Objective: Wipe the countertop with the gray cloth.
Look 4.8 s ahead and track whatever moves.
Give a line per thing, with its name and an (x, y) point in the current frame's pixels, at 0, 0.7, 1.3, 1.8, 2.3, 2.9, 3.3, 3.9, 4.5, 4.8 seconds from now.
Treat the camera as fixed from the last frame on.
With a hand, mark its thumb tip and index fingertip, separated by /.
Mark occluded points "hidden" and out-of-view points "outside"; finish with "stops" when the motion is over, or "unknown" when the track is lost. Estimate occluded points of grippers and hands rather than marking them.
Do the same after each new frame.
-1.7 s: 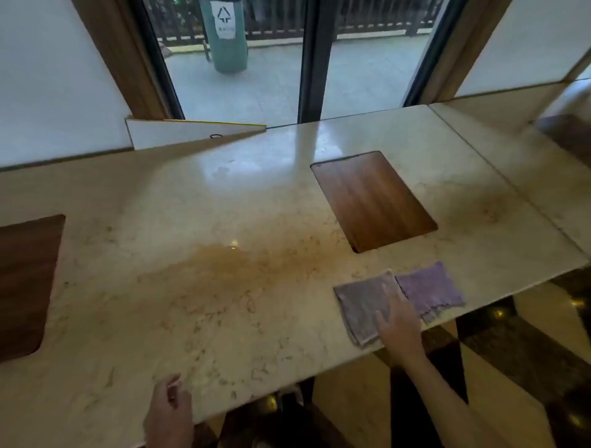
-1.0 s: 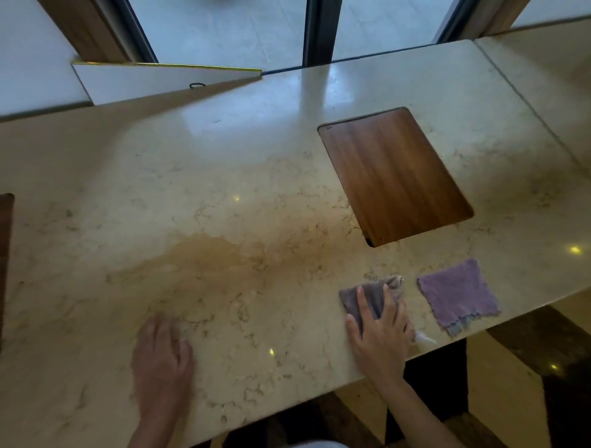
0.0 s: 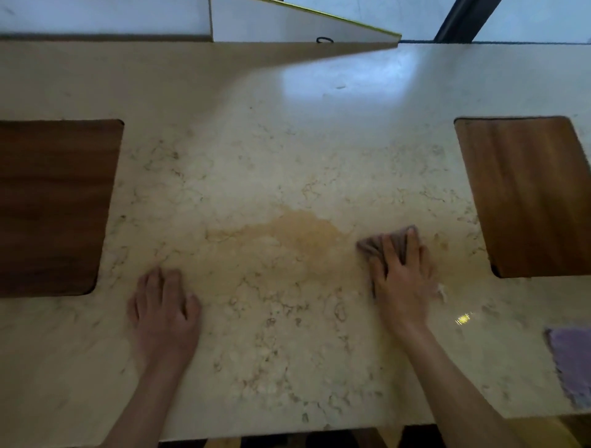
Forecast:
gray cloth: (392, 249) (326, 191) (236, 220) (195, 240) (185, 279) (239, 277) (252, 241) (217, 273) (216, 314) (140, 338)
left hand: (188, 295)/(171, 275) (187, 295)/(171, 275) (151, 217)/(152, 194) (151, 215)/(152, 193) (149, 213)/(151, 193) (148, 212)/(151, 192) (123, 304)/(118, 282) (122, 330)/(115, 305) (74, 339)/(74, 310) (61, 343)/(69, 313)
right hand: (374, 258)/(384, 241) (314, 203)/(323, 183) (236, 236)/(232, 215) (199, 256)/(183, 239) (194, 292)/(174, 284) (246, 293)/(231, 273) (241, 258)/(243, 232) (209, 291)/(213, 263) (203, 332)/(215, 295) (139, 366)/(129, 341)

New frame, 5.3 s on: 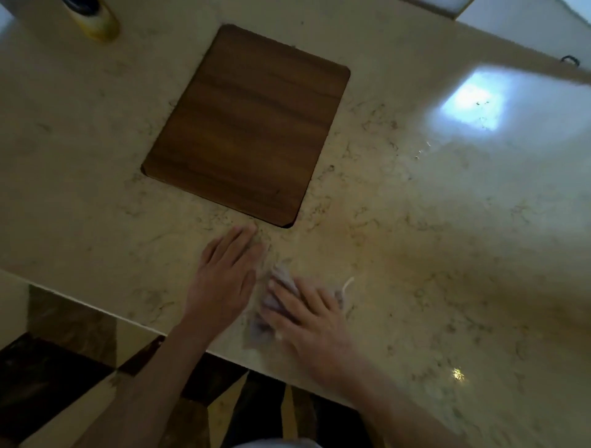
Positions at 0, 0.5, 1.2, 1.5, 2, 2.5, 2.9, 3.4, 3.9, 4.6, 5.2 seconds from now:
gray cloth: (282, 300) (348, 221) (363, 252) (451, 219) (479, 311) (431, 343) outside (462, 317) (454, 282) outside outside
left hand: (250, 264)/(256, 240) (267, 289)/(259, 259) (274, 290)/(263, 261) (300, 295)/(297, 270) (374, 314)/(356, 283) (374, 315)/(358, 285) (442, 237)/(435, 208) (460, 194)/(465, 173) (459, 193)/(464, 172) (468, 201)/(465, 182) (452, 331)/(432, 296)
right hand: (277, 327)/(263, 303) (342, 241)/(334, 213) (365, 275)/(349, 248) (456, 234)/(441, 214) (486, 325)/(466, 311) (439, 369)/(419, 349) outside (462, 334)/(449, 309) (438, 294)/(442, 270) (575, 327)/outside outside

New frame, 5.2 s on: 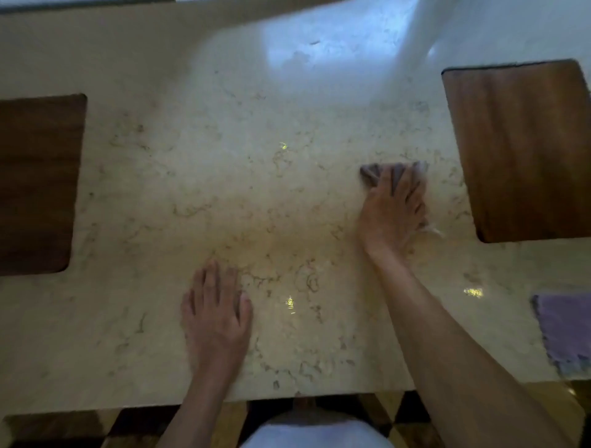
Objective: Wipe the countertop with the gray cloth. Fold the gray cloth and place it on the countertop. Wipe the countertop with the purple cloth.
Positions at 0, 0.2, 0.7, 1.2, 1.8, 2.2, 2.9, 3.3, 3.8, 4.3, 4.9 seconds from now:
gray cloth: (395, 179) (226, 176) (421, 179) (292, 328) (342, 322) (349, 345) (443, 351) (496, 350) (486, 339) (480, 335) (480, 335)
purple cloth: (565, 329) (565, 329) (565, 329) (565, 329) (565, 329) (565, 329) (565, 329) (565, 329) (565, 329) (546, 316) (534, 260)
left hand: (242, 296)/(227, 271) (240, 296)/(228, 270) (237, 295)/(226, 271) (238, 289)/(223, 261) (282, 317)/(269, 288) (330, 341)/(308, 327) (397, 335)/(393, 316) (456, 322)/(462, 323) (449, 328)/(431, 292) (557, 290)/(548, 285) (509, 281)/(519, 276)
right hand: (374, 193)/(385, 171) (220, 201)/(211, 181) (411, 196)/(417, 172) (305, 362)/(284, 335) (338, 354)/(332, 319) (349, 306)/(353, 298) (503, 332)/(510, 329) (530, 310)/(538, 314) (538, 297)/(540, 298) outside outside

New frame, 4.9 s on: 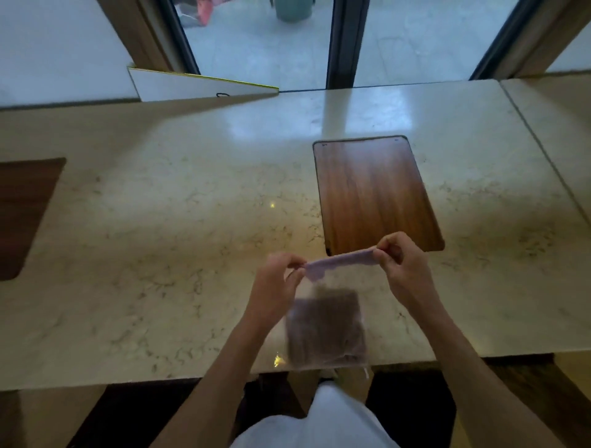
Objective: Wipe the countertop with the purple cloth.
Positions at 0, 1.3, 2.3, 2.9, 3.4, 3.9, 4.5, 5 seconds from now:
purple cloth: (340, 263) (253, 329) (230, 336) (179, 335) (167, 343) (99, 281) (84, 238) (90, 310)
left hand: (301, 271)/(305, 267) (139, 324)/(144, 314) (67, 323)/(69, 300) (70, 325)/(71, 299) outside/(2, 292) outside/(7, 294) outside outside
right hand: (374, 253)/(376, 251) (223, 326)/(243, 308) (190, 321)/(215, 300) (132, 326)/(158, 302) (118, 328)/(151, 314) (40, 286)/(65, 261) (38, 253)/(39, 241) (39, 333)/(25, 330)

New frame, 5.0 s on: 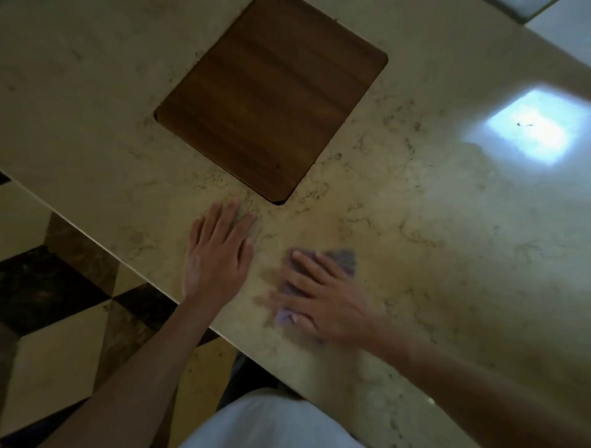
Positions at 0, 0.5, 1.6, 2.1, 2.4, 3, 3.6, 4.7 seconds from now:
purple cloth: (314, 281) (289, 337) (369, 288) (443, 236) (440, 207) (467, 226) (510, 246) outside
left hand: (248, 240)/(247, 215) (248, 239)/(246, 213) (302, 293)/(293, 262) (302, 292)/(292, 262) (301, 291)/(291, 263) (299, 291)/(292, 261) (376, 340)/(369, 304) (454, 360)/(448, 321)
right hand: (290, 306)/(272, 284) (259, 369)/(242, 339) (334, 313)/(325, 282) (414, 245)/(431, 229) (410, 211)/(424, 186) (439, 230)/(453, 202) (484, 257)/(485, 227) (568, 321)/(563, 289)

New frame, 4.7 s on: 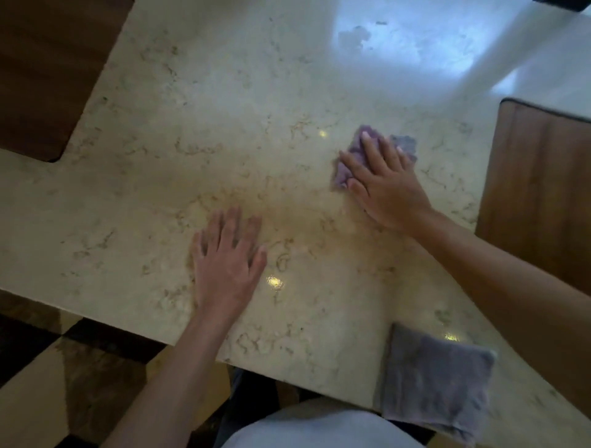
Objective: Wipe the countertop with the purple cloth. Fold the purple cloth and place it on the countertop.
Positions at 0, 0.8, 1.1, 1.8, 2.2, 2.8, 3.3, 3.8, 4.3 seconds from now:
purple cloth: (373, 155) (378, 191) (340, 260) (340, 231) (280, 280) (275, 288) (296, 303) (490, 402) outside
left hand: (259, 248)/(251, 217) (263, 246)/(251, 215) (263, 247)/(252, 218) (226, 263)/(226, 229) (225, 266)/(228, 232) (250, 297)/(248, 307) (246, 290)/(246, 289) (423, 380)/(438, 369) outside
right hand: (353, 178)/(348, 152) (367, 237)/(362, 203) (359, 284)/(349, 251) (327, 247)/(343, 215) (263, 323)/(282, 290) (309, 280)/(317, 277) (352, 315)/(356, 312) (551, 431)/(572, 414) outside

